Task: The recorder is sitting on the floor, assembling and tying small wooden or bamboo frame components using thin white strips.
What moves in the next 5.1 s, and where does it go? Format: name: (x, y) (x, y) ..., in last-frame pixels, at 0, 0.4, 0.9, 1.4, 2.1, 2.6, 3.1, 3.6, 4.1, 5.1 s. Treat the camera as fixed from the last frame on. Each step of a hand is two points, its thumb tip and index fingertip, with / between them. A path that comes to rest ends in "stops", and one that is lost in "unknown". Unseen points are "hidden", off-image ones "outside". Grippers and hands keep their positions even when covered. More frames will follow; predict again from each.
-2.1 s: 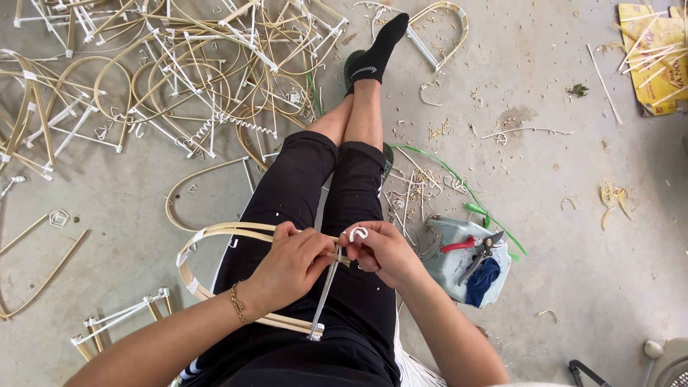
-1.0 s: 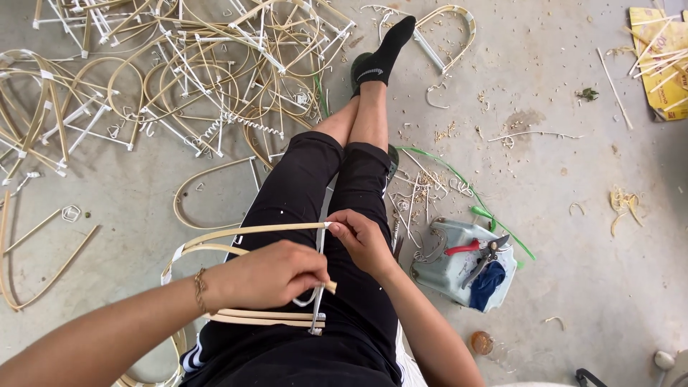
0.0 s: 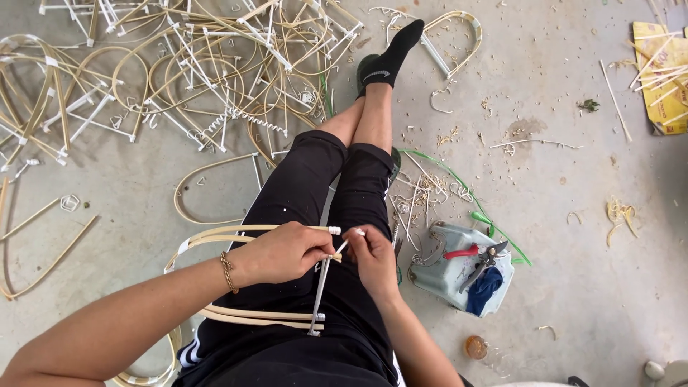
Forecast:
thin white binding strip: (349, 240) (340, 224) (339, 267) (331, 267) (329, 244) (352, 238) (343, 245) (332, 242) (343, 256) (332, 255)
right hand: (356, 231)/(346, 240) (340, 223)/(339, 222) (340, 273)/(340, 262) (333, 275)/(325, 259) (335, 243)/(325, 242) (357, 229)/(351, 233) (344, 245)/(339, 251) (360, 249)/(355, 238) (347, 257)/(347, 252) (346, 269)/(339, 260)

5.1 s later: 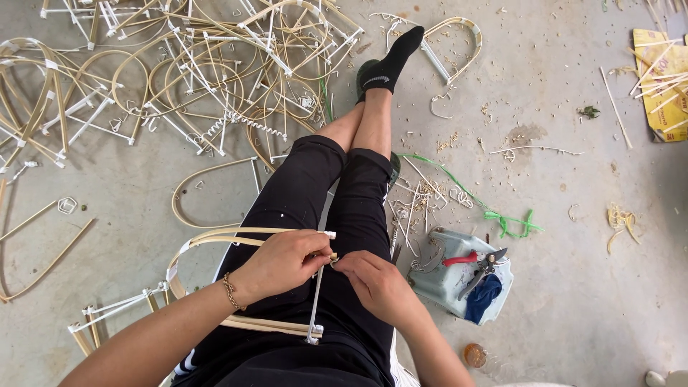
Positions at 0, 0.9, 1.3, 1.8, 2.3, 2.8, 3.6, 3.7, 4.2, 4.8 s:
green-handled scissors: (398, 278) (398, 278) (398, 278) (398, 278) (398, 278) (398, 278) (398, 278) (398, 278) (392, 276) (374, 276)
thin white binding strip: (333, 258) (337, 253) (335, 256) (334, 253) (329, 256) (326, 258) (315, 236) (305, 227) (310, 212) (325, 220)
left hand: (328, 260)/(322, 255) (336, 265)/(331, 258) (330, 266)/(323, 258) (324, 263)/(322, 255) (322, 255)/(332, 250) (314, 262)/(329, 256) (291, 246)/(320, 238) (281, 235)/(310, 222) (289, 218)/(296, 204) (301, 224)/(316, 211)
right hand: (347, 273)/(340, 263) (344, 259)/(350, 251) (347, 254)/(340, 245) (341, 250)/(338, 243) (344, 255)/(346, 245) (323, 260)/(322, 260) (402, 298)/(406, 292) (383, 303)/(393, 297) (379, 283)/(390, 275) (364, 255)/(332, 281)

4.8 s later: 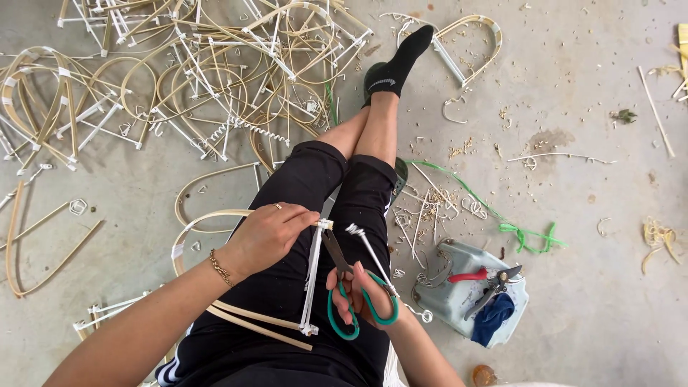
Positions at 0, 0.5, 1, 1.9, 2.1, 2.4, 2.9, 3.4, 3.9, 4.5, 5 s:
U-shaped bamboo frame with white crossbars: (249, 274) (250, 259) (263, 232) (249, 273) (254, 295) (240, 295) (237, 300) (233, 301) (235, 304) (240, 309) (237, 305)
green-handled scissors: (353, 285) (417, 261) (395, 304) stops
curled white binding strip: hidden (323, 291) (340, 244) (312, 244) (323, 266) (333, 280) (331, 280) (336, 266) (345, 278) (365, 283) (327, 299)
left hand: (300, 228)/(316, 215) (300, 205)/(309, 177) (288, 303)/(308, 281) (289, 199)/(304, 184) (300, 264)/(306, 261) (310, 297)/(317, 276) (307, 302)/(301, 293) (306, 297)/(304, 288) (308, 299)/(308, 291) (312, 317)/(307, 313) (309, 308)/(314, 283)
right hand: (364, 261)/(332, 287) (422, 253)/(404, 250) (399, 255)/(416, 233) (311, 259)/(298, 268) (315, 286)/(302, 294) (321, 297)/(312, 301) (340, 280)/(338, 278) (324, 294)/(319, 262) (354, 293)/(346, 301) (369, 299)/(360, 305) (306, 303)/(299, 297)

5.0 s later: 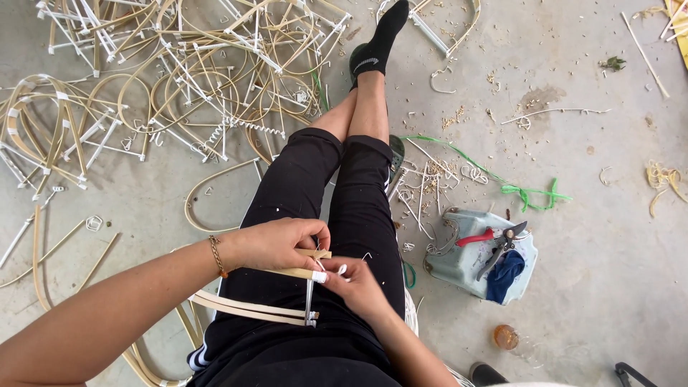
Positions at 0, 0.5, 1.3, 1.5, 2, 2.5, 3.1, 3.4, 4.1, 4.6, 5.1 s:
curled white binding strip: (340, 269) (336, 267) (330, 274) (333, 260) (347, 285) (344, 227) (317, 302) (326, 283) (358, 253) (339, 234) (306, 251)
left hand: (320, 274)/(323, 252) (307, 268)/(314, 240) (316, 262)/(327, 255) (313, 264)/(325, 257) (309, 264)/(325, 258) (326, 274)/(333, 270) (317, 259)/(321, 255) (316, 252)/(317, 243) (312, 262)/(311, 260) (321, 267)/(317, 252) (315, 243)/(326, 237)
right hand: (320, 274)/(313, 270) (328, 265)/(321, 275) (318, 273)/(310, 279) (322, 257)/(316, 251) (332, 282)/(336, 278) (327, 229)/(334, 242) (313, 254)/(316, 242) (326, 260)/(337, 251) (356, 249)/(349, 260) (324, 242)/(324, 241) (357, 224)/(350, 220)

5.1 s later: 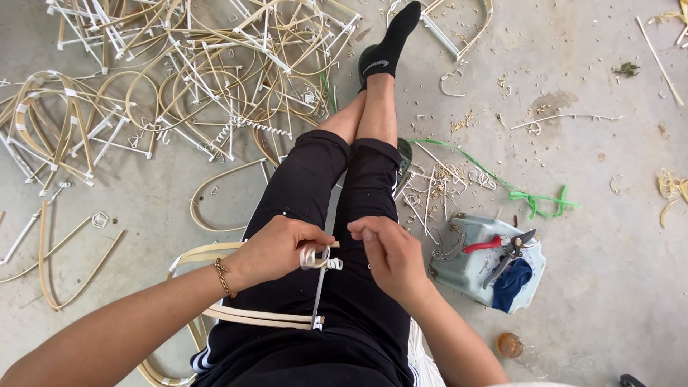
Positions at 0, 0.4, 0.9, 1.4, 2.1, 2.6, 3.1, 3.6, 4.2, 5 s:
U-shaped bamboo frame with white crossbars: (256, 283) (253, 280) (251, 279) (258, 281) (250, 288) (248, 292) (249, 285) (244, 296) stops
curled white binding strip: (312, 256) (315, 237) (354, 218) (327, 270) (316, 238) (326, 252) (332, 272) (318, 253) (329, 278) (320, 253)
left hand: (322, 248)/(333, 242) (318, 241)/(323, 240) (316, 236)/(325, 231) (322, 239)/(323, 240) (329, 272)/(324, 266) (322, 269)/(325, 256) (318, 247)/(324, 243) (321, 287)/(316, 276) (312, 265)/(312, 259) (313, 270)/(310, 256)
right hand: (366, 230)/(358, 226) (332, 243)/(321, 231) (356, 218)/(345, 220) (335, 266)/(322, 255) (333, 252)/(324, 259) (334, 254)/(332, 248) (334, 272)/(327, 260) (328, 261)/(316, 265) (335, 290)/(327, 279) (323, 252)/(323, 247)

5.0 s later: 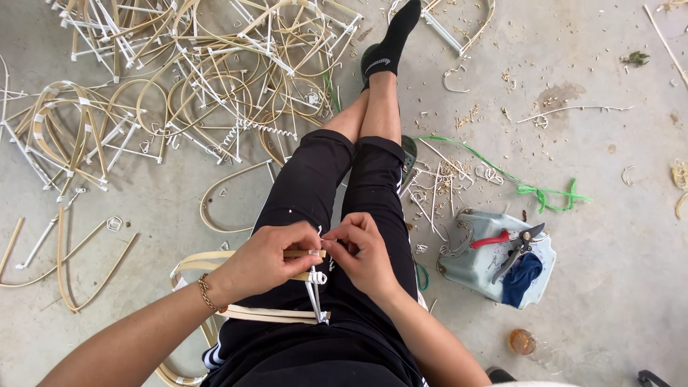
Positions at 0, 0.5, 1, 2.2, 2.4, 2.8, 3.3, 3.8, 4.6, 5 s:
U-shaped bamboo frame with white crossbars: (249, 283) (248, 284) (250, 284) (252, 282) (253, 283) (251, 284) (252, 284) (252, 289) (242, 284) (247, 262)
green-handled scissors: (421, 274) (421, 274) (421, 274) (421, 274) (421, 274) (421, 274) (421, 274) (419, 269) (416, 262) (382, 271)
curled white binding strip: (326, 245) (326, 252) (326, 257) (333, 248) (331, 244) (321, 242) (319, 247) (299, 249) (298, 231) (302, 235)
left hand: (318, 261)/(315, 247) (319, 253)/(321, 252) (323, 255)/(321, 254) (327, 261)/(318, 256) (321, 254)/(319, 251) (312, 248)/(325, 240) (303, 248)/(324, 241) (288, 248)/(304, 240) (286, 241)/(296, 231) (286, 253)/(293, 243)
right hand: (328, 244)/(328, 239) (337, 263)/(336, 253) (337, 266)/(336, 260) (335, 243)/(331, 243) (336, 236)/(334, 232) (332, 250)/(326, 227) (316, 254)/(320, 259) (397, 242)/(379, 247) (398, 251)/(410, 234) (368, 275)/(350, 266)

